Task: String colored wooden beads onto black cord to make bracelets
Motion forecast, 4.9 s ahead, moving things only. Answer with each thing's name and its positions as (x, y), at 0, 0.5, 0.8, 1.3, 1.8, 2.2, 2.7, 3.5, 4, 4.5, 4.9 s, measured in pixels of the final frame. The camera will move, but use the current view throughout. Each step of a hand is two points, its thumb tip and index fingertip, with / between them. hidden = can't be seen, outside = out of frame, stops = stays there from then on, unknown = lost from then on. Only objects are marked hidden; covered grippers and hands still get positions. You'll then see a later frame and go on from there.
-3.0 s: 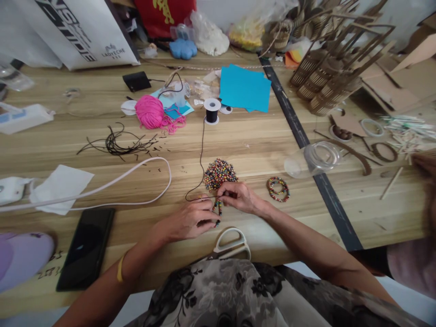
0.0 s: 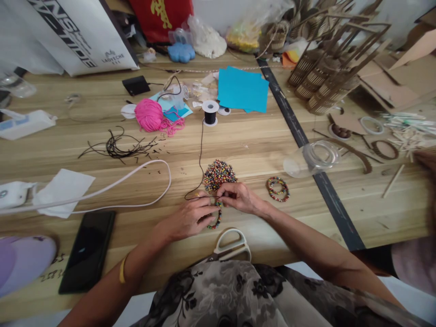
left hand: (214, 218)/(221, 212) (214, 216)/(221, 208) (212, 209)/(219, 206) (216, 204)/(214, 200) (218, 205)/(215, 199) (216, 203)/(215, 202) (215, 203)/(214, 203) (213, 204)/(212, 206) (213, 204)/(211, 208) (211, 203)/(209, 207) (201, 196)/(196, 202)

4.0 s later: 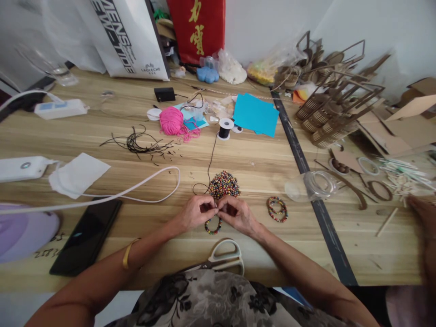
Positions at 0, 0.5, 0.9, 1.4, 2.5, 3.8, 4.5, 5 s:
left hand: (216, 211)/(214, 214) (214, 210)/(212, 213) (206, 201)/(200, 206) (200, 197)/(198, 199) (211, 198)/(210, 197) (215, 207)/(215, 205) stops
right hand: (217, 213)/(218, 212) (217, 211)/(217, 212) (218, 209)/(219, 212) (221, 205)/(221, 208) (221, 205)/(220, 207) (219, 209)/(219, 211) stops

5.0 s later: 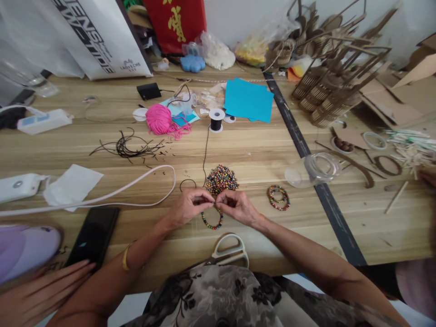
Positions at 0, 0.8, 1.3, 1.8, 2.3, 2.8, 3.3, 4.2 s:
left hand: (213, 205)/(214, 204) (216, 202)/(218, 201) (219, 200)/(220, 197) stops
right hand: (216, 206)/(218, 208) (219, 205)/(221, 206) stops

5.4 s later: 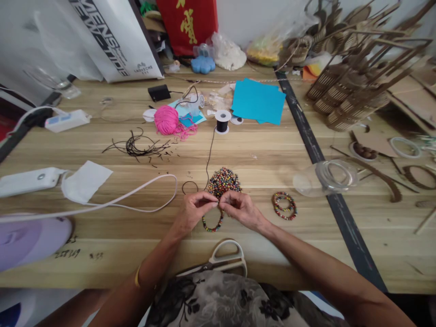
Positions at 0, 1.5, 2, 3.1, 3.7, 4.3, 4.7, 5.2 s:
left hand: (217, 205)/(218, 203) (221, 208)/(219, 209) (219, 206)/(218, 208) (198, 203)/(192, 206) (192, 201)/(193, 204) (216, 228)/(213, 228) (218, 232)/(215, 233) (215, 245)/(212, 248)
right hand: (220, 205)/(222, 209) (220, 212)/(221, 210) (219, 211)/(219, 212) (219, 213)/(219, 214) (220, 213)/(219, 214) (223, 219)/(221, 220) (222, 224)/(221, 224) (225, 215)/(224, 216)

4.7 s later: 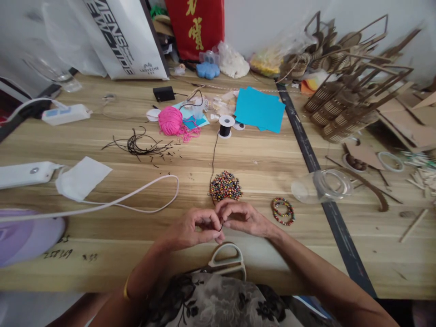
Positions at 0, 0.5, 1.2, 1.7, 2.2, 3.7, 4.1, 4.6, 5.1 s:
black cord strung with colored beads: (213, 225) (213, 231) (215, 209) (221, 219) (227, 211) (228, 216) stops
left hand: (221, 235)/(218, 235) (219, 248)/(216, 251) (216, 215)/(212, 216) (221, 216)/(220, 217) (223, 213)/(221, 216) (232, 220)/(228, 219) (227, 210)/(225, 215) stops
right hand: (226, 226)/(224, 226) (229, 218)/(227, 218) (239, 206)/(235, 205) (231, 220)/(222, 219) (234, 209)/(231, 210) (228, 213)/(230, 216) (228, 215)/(229, 217) (232, 213)/(233, 216) (228, 216)/(225, 216)

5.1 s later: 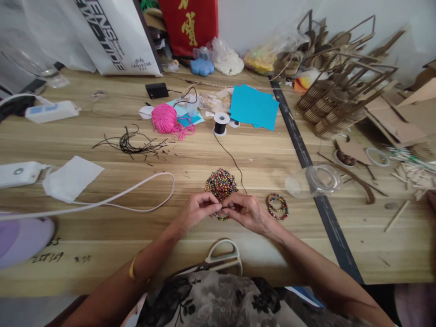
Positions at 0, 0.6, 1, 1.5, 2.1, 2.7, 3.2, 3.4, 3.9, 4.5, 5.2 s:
right hand: (223, 212)/(221, 212) (223, 213)/(223, 210) (225, 210)/(224, 211) (223, 210)/(222, 214) (225, 211)/(228, 213) (226, 211)/(229, 212) (226, 213)/(225, 216) (226, 212)/(225, 215) (223, 224)/(222, 218) (224, 216)/(221, 216) (225, 208)/(226, 216)

